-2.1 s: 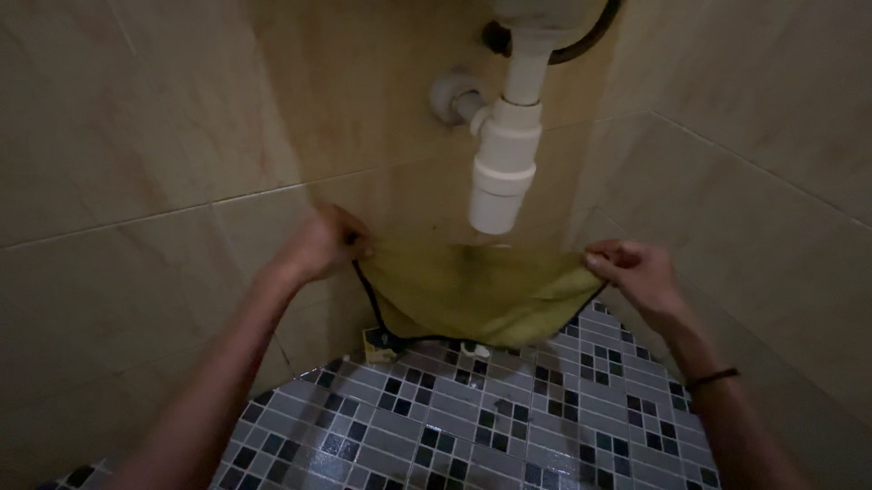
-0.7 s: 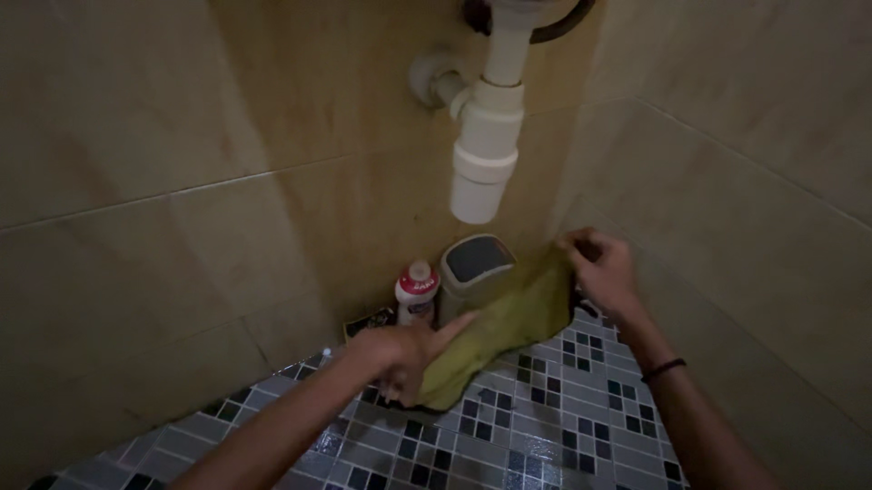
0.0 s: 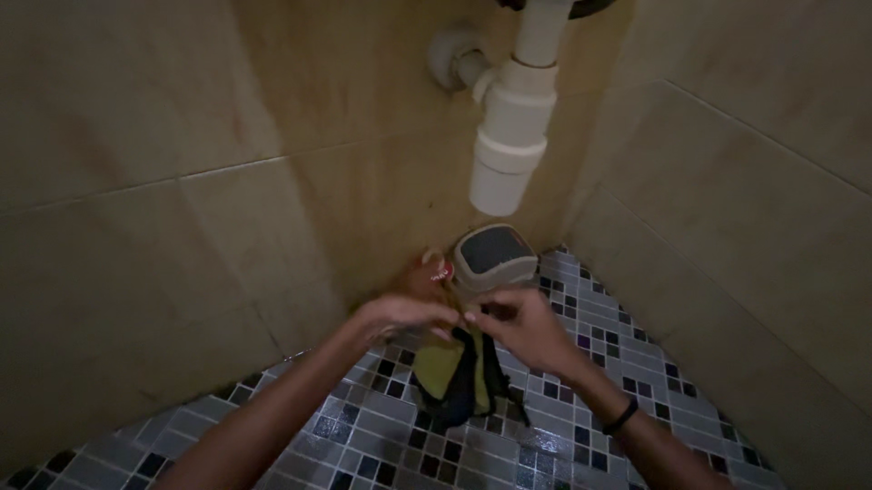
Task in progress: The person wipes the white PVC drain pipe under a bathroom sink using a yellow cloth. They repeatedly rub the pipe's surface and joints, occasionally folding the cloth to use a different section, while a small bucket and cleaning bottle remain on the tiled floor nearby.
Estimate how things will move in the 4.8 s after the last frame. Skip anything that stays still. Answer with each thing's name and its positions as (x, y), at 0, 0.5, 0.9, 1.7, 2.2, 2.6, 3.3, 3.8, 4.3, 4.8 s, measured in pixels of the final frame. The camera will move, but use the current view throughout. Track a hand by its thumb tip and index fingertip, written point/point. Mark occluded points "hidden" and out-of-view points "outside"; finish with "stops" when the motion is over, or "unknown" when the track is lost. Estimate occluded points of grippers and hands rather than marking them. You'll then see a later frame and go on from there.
yellow cloth with black trim: (456, 367) (447, 353) (458, 349) (491, 334) (478, 309) (475, 309) (490, 334) (504, 325) (482, 318) (509, 314)
left hand: (456, 322)/(461, 294) (445, 310)/(443, 265) (457, 302)/(462, 268) (457, 319)/(456, 273) (444, 286)/(449, 264) (453, 279)/(451, 265) (495, 275)/(498, 242) (491, 326)/(493, 290) (491, 306)/(491, 289) (515, 306)/(510, 276)
right hand: (472, 320)/(468, 312) (462, 322)/(461, 302) (469, 313)/(469, 296) (521, 283)/(515, 266) (548, 296)/(532, 267) (531, 310)/(525, 281) (509, 326)/(506, 304) (515, 305)/(513, 268) (539, 292)/(528, 278) (551, 312)/(525, 298)

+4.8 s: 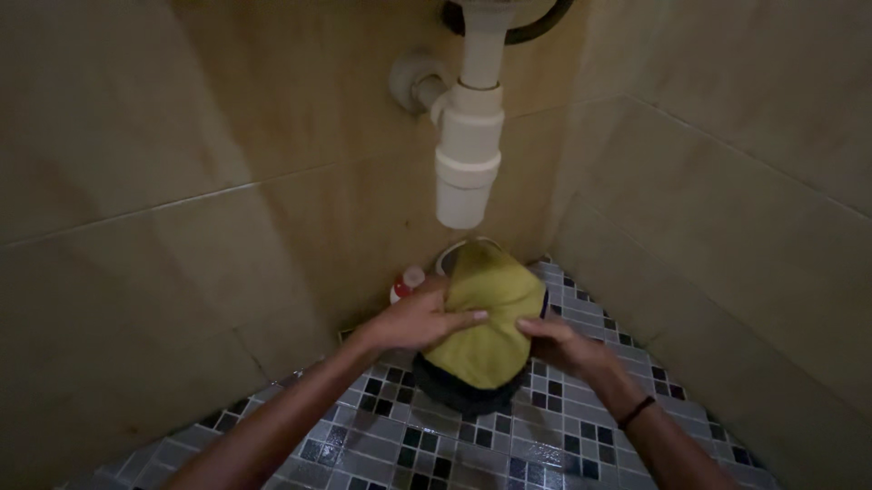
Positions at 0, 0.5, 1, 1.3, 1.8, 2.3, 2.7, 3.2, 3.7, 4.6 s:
yellow cloth with black trim: (484, 324) (514, 289) (500, 285) (490, 279) (505, 316) (501, 295) (501, 304) (446, 314) (469, 340) (462, 348)
left hand: (484, 316)/(481, 287) (470, 283)/(464, 249) (459, 311)/(455, 237) (444, 276)/(460, 228) (442, 297)/(468, 272) (448, 265)/(468, 245) (428, 287)/(458, 257) (404, 268)/(430, 251) (454, 283)/(478, 260) (431, 302)/(465, 286)
right hand: (524, 320)/(503, 308) (537, 305)/(545, 251) (524, 300)/(528, 263) (511, 302)/(514, 259) (548, 293)/(533, 290) (537, 297)/(540, 278) (548, 280)/(539, 273) (527, 358)/(494, 334) (480, 330)/(487, 275) (488, 339)/(457, 289)

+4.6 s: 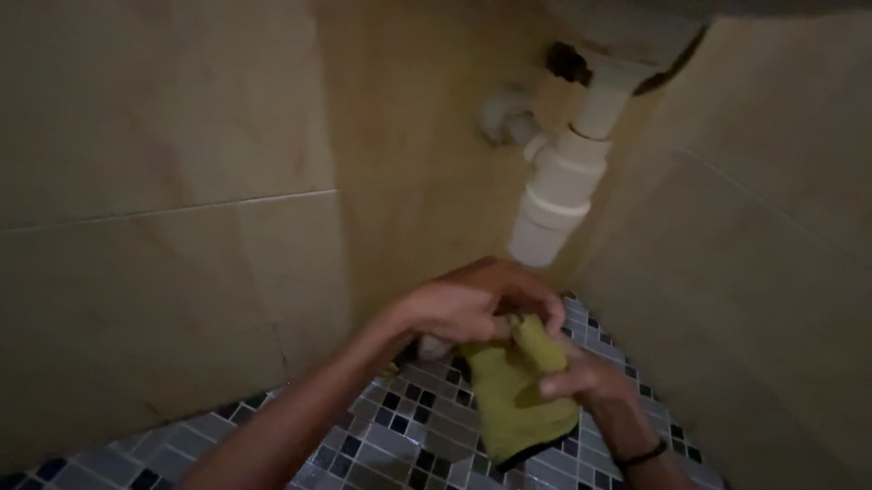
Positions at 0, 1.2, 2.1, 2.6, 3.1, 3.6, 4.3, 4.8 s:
yellow cloth with black trim: (522, 388) (583, 306) (544, 248) (543, 244) (555, 257) (558, 254) (598, 216) (585, 232)
left hand: (506, 340)/(545, 329) (521, 263)/(524, 229) (503, 278)/(493, 248) (491, 291)/(471, 257) (472, 292)/(452, 257) (468, 291)/(446, 253) (469, 296)/(449, 257) (470, 300)/(454, 265)
right hand: (545, 383)/(509, 324) (604, 274)/(628, 261) (519, 252)/(559, 228) (535, 248)/(561, 229) (533, 243)/(572, 223) (555, 239)/(594, 211) (593, 210)/(626, 167) (578, 228)/(602, 195)

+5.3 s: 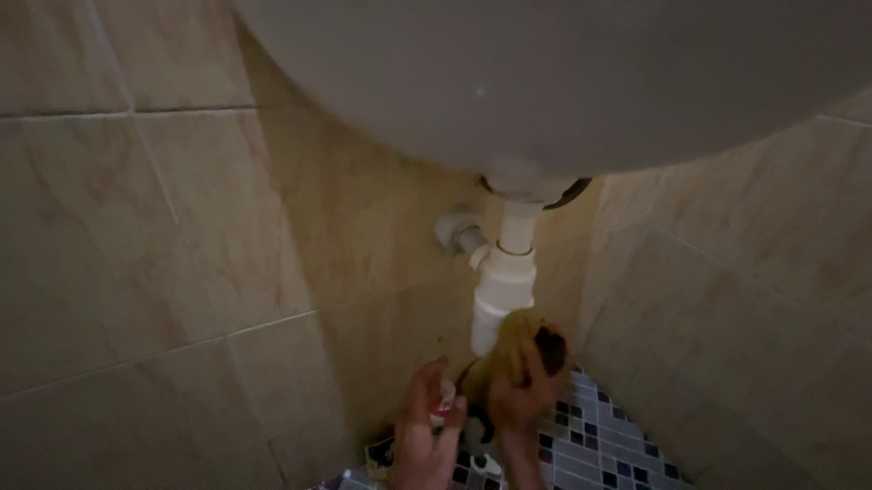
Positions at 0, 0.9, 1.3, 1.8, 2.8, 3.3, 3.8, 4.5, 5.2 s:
left hand: (458, 400)/(442, 361) (472, 411)/(460, 371) (474, 423)/(464, 375) (482, 436)/(470, 380) (484, 434)/(471, 381) (496, 430)/(471, 385) (487, 421)/(467, 379) (495, 436)/(472, 392) (480, 420)/(463, 389)
right hand: (512, 344)/(532, 322) (507, 342)/(534, 328) (511, 338)/(537, 326) (524, 337)/(542, 331) (518, 346)/(541, 338) (515, 352)/(532, 341) (504, 354)/(525, 339) (513, 349)/(535, 336) (489, 350)/(507, 333)

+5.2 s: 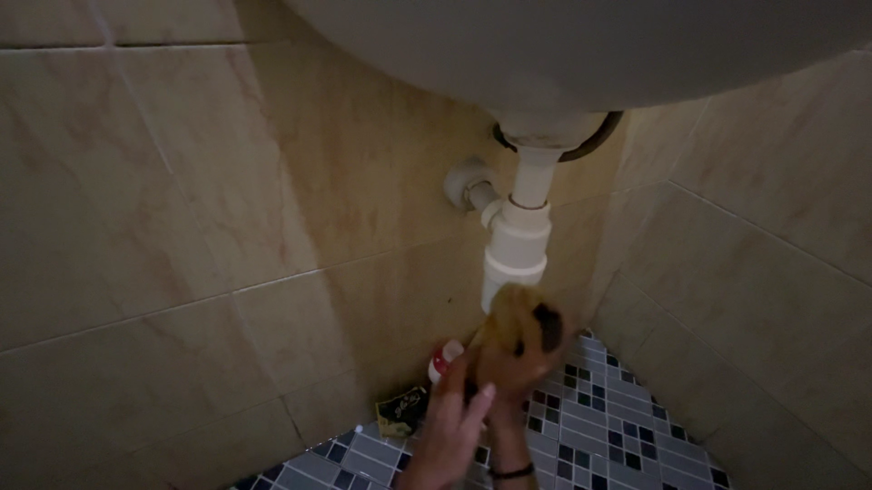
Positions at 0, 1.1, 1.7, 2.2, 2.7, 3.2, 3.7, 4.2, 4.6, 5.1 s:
yellow cloth with black trim: (515, 323) (538, 420) (512, 391) (498, 256) (505, 311) (514, 324) (499, 334) (490, 338) (502, 345) (483, 332)
left hand: (487, 383)/(470, 352) (560, 407)/(552, 360) (543, 364)/(513, 312) (496, 269)/(500, 223) (506, 318)/(519, 293) (513, 329)/(524, 299) (496, 309)/(481, 273) (475, 288)/(457, 270) (491, 314)/(475, 284) (475, 315)/(472, 276)
right hand: (498, 312)/(517, 296) (570, 375)/(557, 363) (592, 363)/(587, 358) (556, 364)/(552, 357) (575, 365)/(571, 359) (545, 372)/(541, 364) (534, 373)/(534, 362) (546, 376)/(545, 366) (539, 379)/(540, 366) (539, 379)/(538, 370)

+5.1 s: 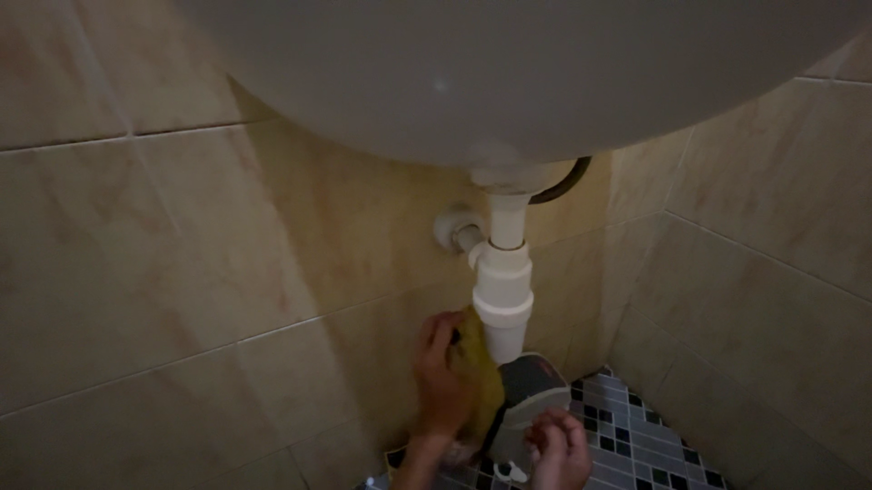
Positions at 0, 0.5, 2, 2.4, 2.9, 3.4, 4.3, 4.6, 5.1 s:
yellow cloth with black trim: (478, 374) (489, 368) (509, 359) (467, 376) (471, 432) (501, 430) (504, 372) (501, 390) (499, 383)
left hand: (469, 357)/(464, 319) (486, 349)/(481, 312) (521, 352)/(509, 316) (470, 346)/(451, 317) (494, 411)/(496, 377) (504, 436)/(501, 379) (499, 337)/(482, 330) (502, 360)/(486, 356) (489, 360)/(478, 347)
right hand: (549, 421)/(548, 413) (549, 421)/(547, 410) (565, 423)/(564, 417) (562, 422)/(561, 414) (510, 405)/(499, 392) (526, 418)/(542, 390) (520, 343)/(530, 333) (522, 361)/(527, 353) (529, 347)/(543, 340)

